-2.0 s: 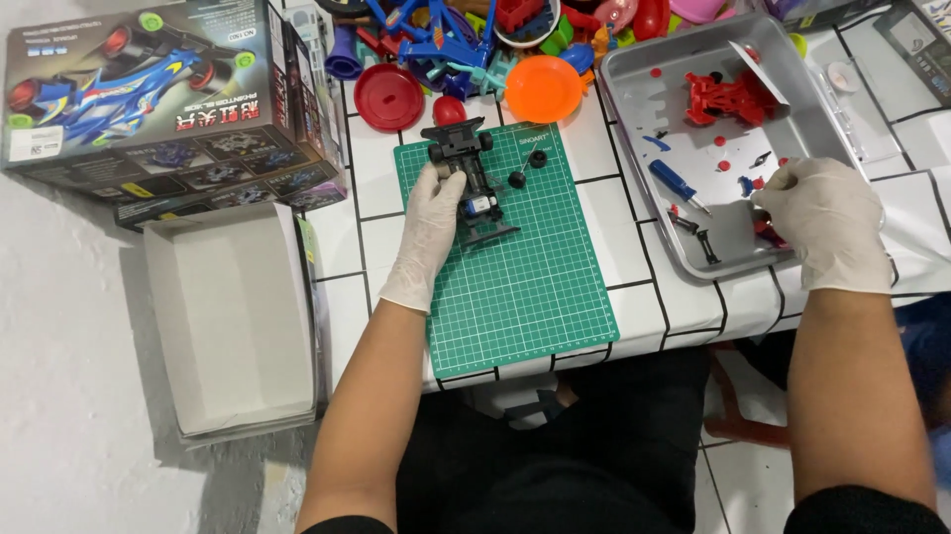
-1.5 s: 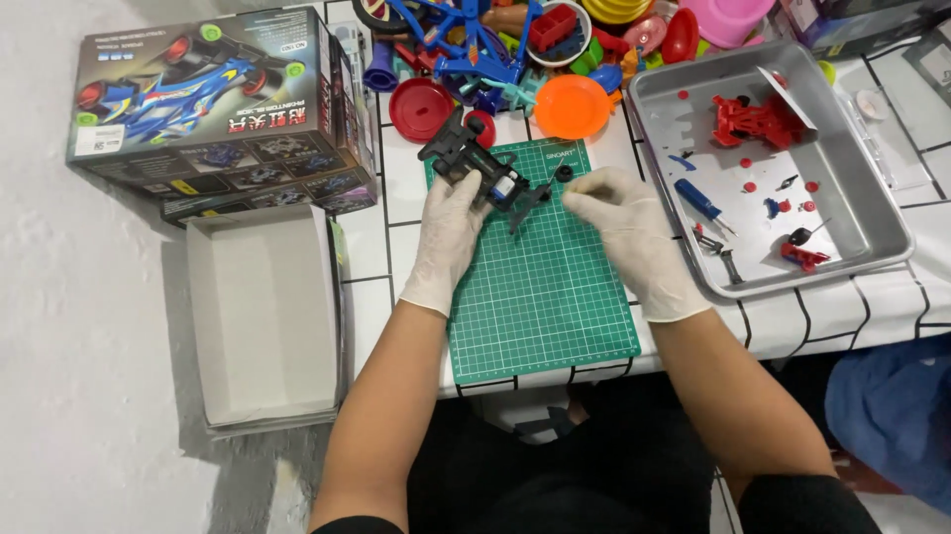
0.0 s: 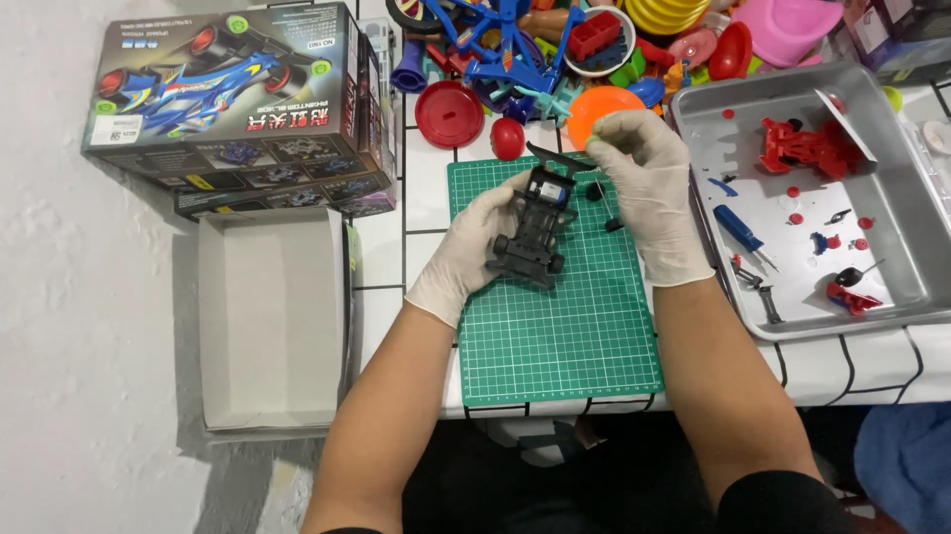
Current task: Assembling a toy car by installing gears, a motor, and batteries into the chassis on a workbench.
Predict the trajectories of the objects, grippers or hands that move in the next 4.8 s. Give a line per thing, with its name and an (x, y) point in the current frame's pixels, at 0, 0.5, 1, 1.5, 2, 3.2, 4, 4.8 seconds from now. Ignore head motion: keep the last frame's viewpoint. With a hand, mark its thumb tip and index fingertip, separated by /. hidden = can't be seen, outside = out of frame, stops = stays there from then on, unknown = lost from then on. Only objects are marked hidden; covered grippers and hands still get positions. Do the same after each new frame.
black toy car chassis: (538, 223) (528, 215) (531, 227) (531, 232) (531, 229) (520, 212) (503, 201) (514, 204)
small green gear: (593, 139) (541, 166) (535, 180) (536, 187) hidden hidden (485, 160) (500, 168)
black wheel with metal axle: (614, 224) (614, 224) (614, 224) (614, 224) (614, 224) (587, 185) (574, 186) (551, 187)
left hand: (512, 185)/(541, 173) (503, 175)/(527, 155) (527, 182)/(542, 164) (538, 185)/(548, 168) (538, 182)/(544, 163) (516, 167)/(518, 153) (481, 159)/(490, 158) (505, 169)/(509, 149)
right hand: (581, 142)/(600, 123) (538, 174)/(537, 152) (539, 185)/(530, 166) (537, 189)/(526, 173) (540, 185)/(528, 175) (597, 172)/(584, 150) (559, 173)/(561, 158) (548, 177)/(554, 142)

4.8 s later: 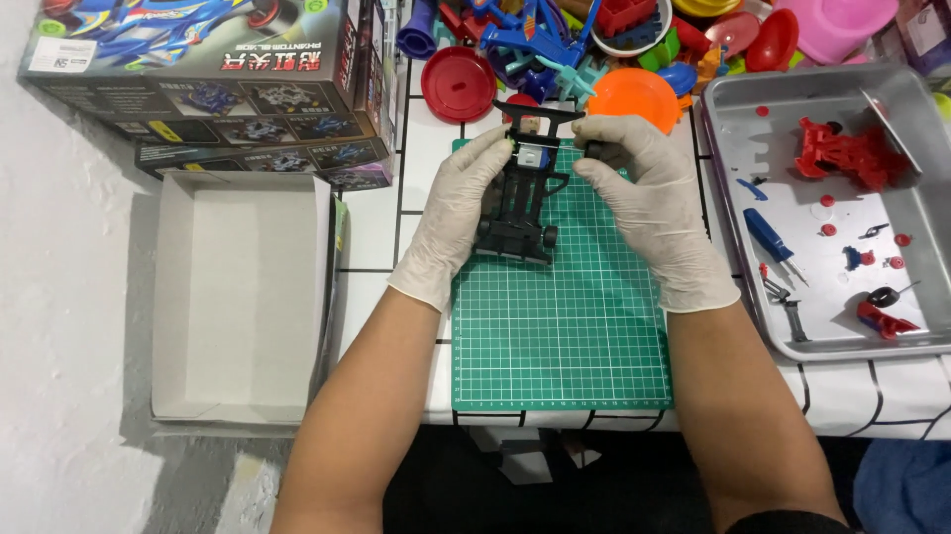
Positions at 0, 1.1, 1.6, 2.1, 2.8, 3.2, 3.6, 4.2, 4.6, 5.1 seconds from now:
black wheel with metal axle: (593, 150) (574, 148) (577, 148) (574, 150) (568, 154) (579, 145) (585, 144) (578, 142) stops
left hand: (518, 147)/(524, 127) (503, 134)/(495, 125) (504, 140)/(498, 130) (502, 147)/(495, 142) (492, 148)/(489, 146) (498, 140)/(493, 130) (507, 145)/(500, 125) (505, 144)/(501, 125) (504, 145)/(498, 127) (507, 152)/(500, 135)
right hand: (566, 161)/(576, 121) (560, 149)/(568, 128) (564, 149)/(570, 131) (559, 155)/(564, 134) (550, 159)/(558, 133) (562, 150)/(571, 123) (567, 150)/(579, 122) (566, 147)/(577, 111) (562, 151)/(577, 116) (564, 150)/(575, 120)

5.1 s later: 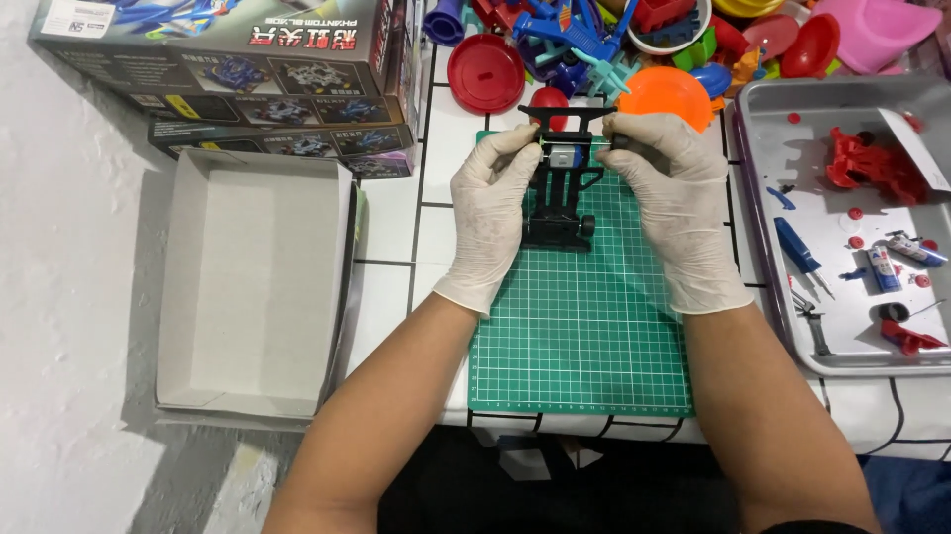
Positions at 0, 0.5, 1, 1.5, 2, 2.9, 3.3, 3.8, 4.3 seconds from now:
left hand: (540, 146)/(533, 128) (557, 151)/(544, 112) (555, 151)/(544, 115) (553, 154)/(539, 118) (573, 161)/(559, 105) (552, 153)/(550, 99) (553, 152)/(551, 102) (554, 156)/(544, 107) (551, 162)/(539, 112)
right hand: (601, 147)/(615, 116) (615, 133)/(620, 109) (615, 140)/(624, 111) (605, 146)/(617, 114) (616, 136)/(617, 111) (613, 143)/(620, 109) (609, 144)/(618, 117) (601, 147)/(616, 116) (594, 150)/(606, 119)

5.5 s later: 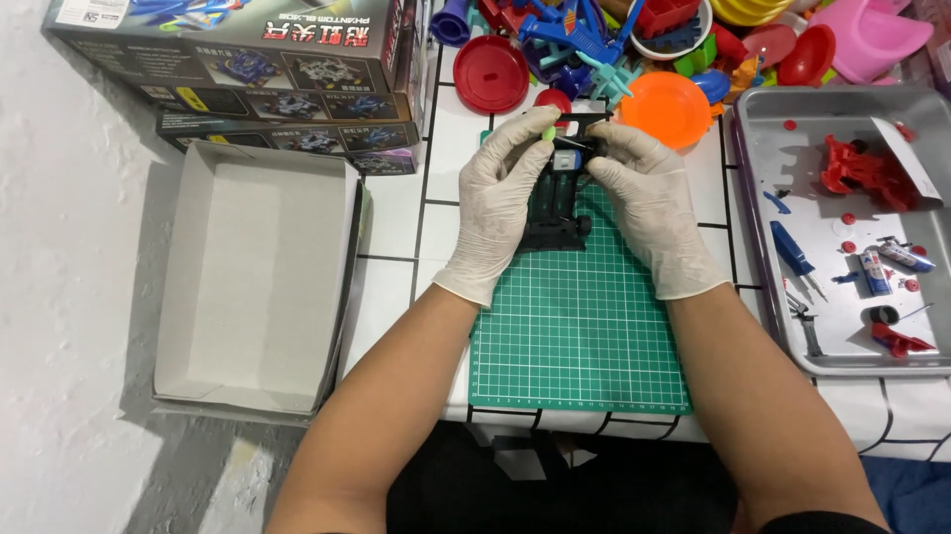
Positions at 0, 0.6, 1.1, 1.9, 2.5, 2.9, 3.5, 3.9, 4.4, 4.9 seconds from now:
left hand: (554, 140)/(554, 110) (558, 149)/(556, 120) (561, 153)/(560, 123) (554, 145)/(555, 121) (558, 150)/(555, 125) (566, 151)/(559, 109) (569, 150)/(564, 119) (567, 144)/(562, 120) (572, 150)/(564, 122) (568, 159)/(543, 122)
right hand: (584, 160)/(593, 126) (594, 160)/(604, 130) (597, 158)/(599, 137) (595, 158)/(594, 130) (600, 153)/(590, 149) (598, 152)/(589, 136) (599, 153)/(595, 135) (601, 152)/(602, 133) (603, 150)/(603, 133) (615, 141)/(610, 127)

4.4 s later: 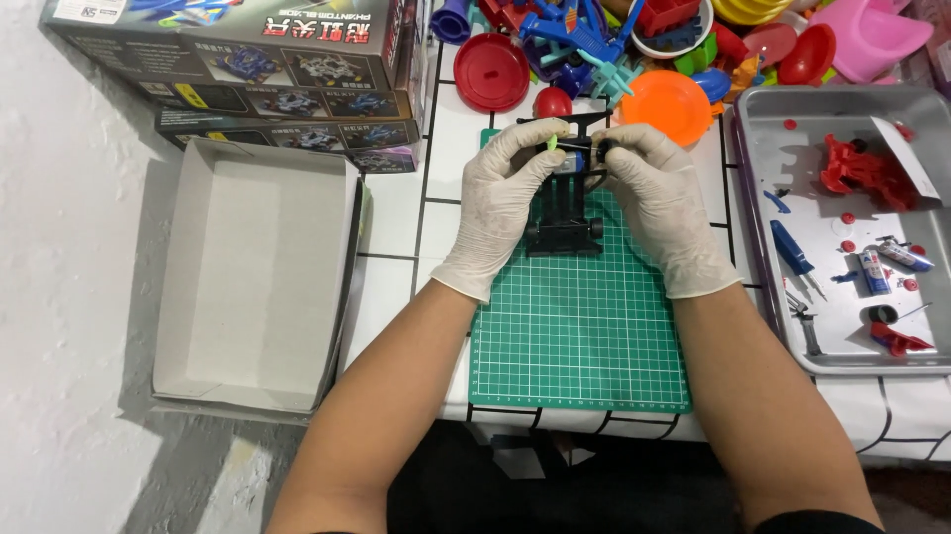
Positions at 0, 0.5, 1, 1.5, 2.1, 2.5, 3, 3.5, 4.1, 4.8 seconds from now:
small green gear: (553, 142) (569, 132) (562, 138) (563, 142) (566, 143) (566, 146) (566, 151) (566, 145) stops
black wheel with metal axle: (603, 150) (613, 140) (609, 143) (614, 145) (620, 145) (619, 148) (626, 156) (628, 150) (629, 141) (624, 139)
left hand: (574, 148)/(566, 121) (570, 157)/(545, 121) (570, 154)/(524, 113) (585, 159)/(563, 117) (585, 160)/(566, 116) (586, 161)/(566, 114) (571, 147)/(568, 123) (567, 151)/(562, 116) stops
right hand: (605, 149)/(604, 132) (617, 140)/(612, 126) (610, 144)/(608, 123) (607, 143)/(610, 123) (616, 147)/(623, 130) (613, 154)/(629, 134) (609, 163)/(632, 141) (611, 153)/(629, 137) (626, 139)/(623, 127) (619, 144)/(625, 125)

